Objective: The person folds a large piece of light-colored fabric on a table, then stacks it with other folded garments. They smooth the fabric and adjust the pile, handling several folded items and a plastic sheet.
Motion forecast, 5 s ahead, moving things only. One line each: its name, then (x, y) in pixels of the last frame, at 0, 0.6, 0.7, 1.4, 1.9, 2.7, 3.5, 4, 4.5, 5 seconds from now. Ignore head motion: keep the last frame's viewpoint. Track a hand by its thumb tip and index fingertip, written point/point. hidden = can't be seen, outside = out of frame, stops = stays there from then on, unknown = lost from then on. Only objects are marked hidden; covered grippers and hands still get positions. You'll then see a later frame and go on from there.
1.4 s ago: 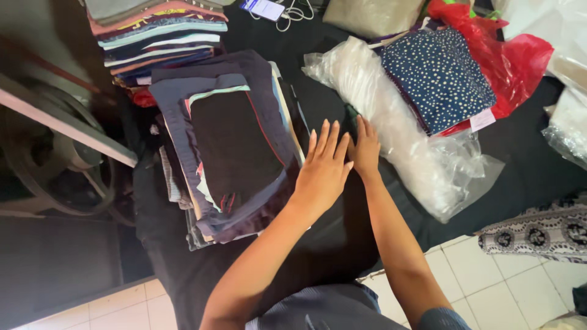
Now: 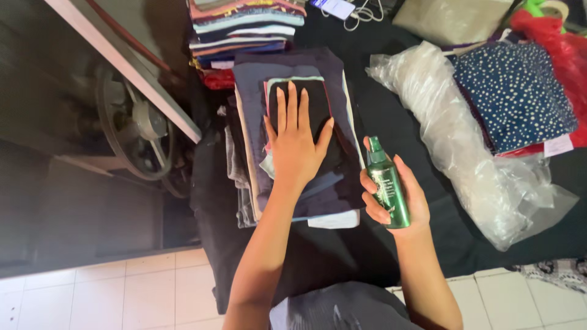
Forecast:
green spray bottle: (388, 188) (355, 192) (350, 195) (347, 211) (349, 214) (341, 109) (365, 146) (390, 151) (360, 146) (343, 128)
small folded garments with black top layer: (299, 124) (299, 124) (299, 124) (299, 124) (299, 124) (299, 124) (299, 124) (299, 124) (293, 106) (288, 103)
left hand: (330, 122)/(303, 91) (350, 161)/(347, 148) (347, 159)/(345, 146) (333, 166)/(340, 155) (327, 167)/(330, 148) (275, 146)/(252, 124) (290, 155)/(274, 125) (337, 163)/(330, 121) (287, 135)/(295, 125) (278, 138)/(283, 119)
right hand: (399, 159)/(368, 143) (352, 185)/(352, 156) (349, 188)/(351, 158) (360, 179)/(340, 155) (362, 183)/(336, 155) (329, 112)/(319, 93) (352, 149)/(351, 127) (372, 148)/(385, 114) (347, 143)/(351, 121) (333, 134)/(332, 107)

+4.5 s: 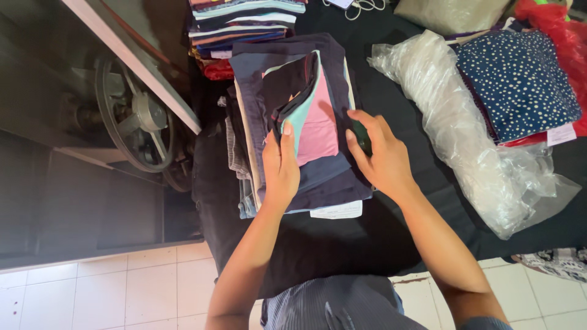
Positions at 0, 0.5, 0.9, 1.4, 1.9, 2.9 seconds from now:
green spray bottle: (362, 138) (344, 119) (348, 112) (369, 139) (374, 142) (354, 145)
left hand: (288, 126)/(296, 116) (279, 128)/(284, 110) (284, 131)/(289, 109) (325, 144)/(317, 109) (293, 143)/(291, 109) (294, 141)/(288, 105)
right hand: (348, 134)/(353, 112) (334, 126)/(334, 98) (337, 112)/(340, 87) (358, 140)/(364, 113) (361, 143)/(371, 121) (342, 140)/(343, 122)

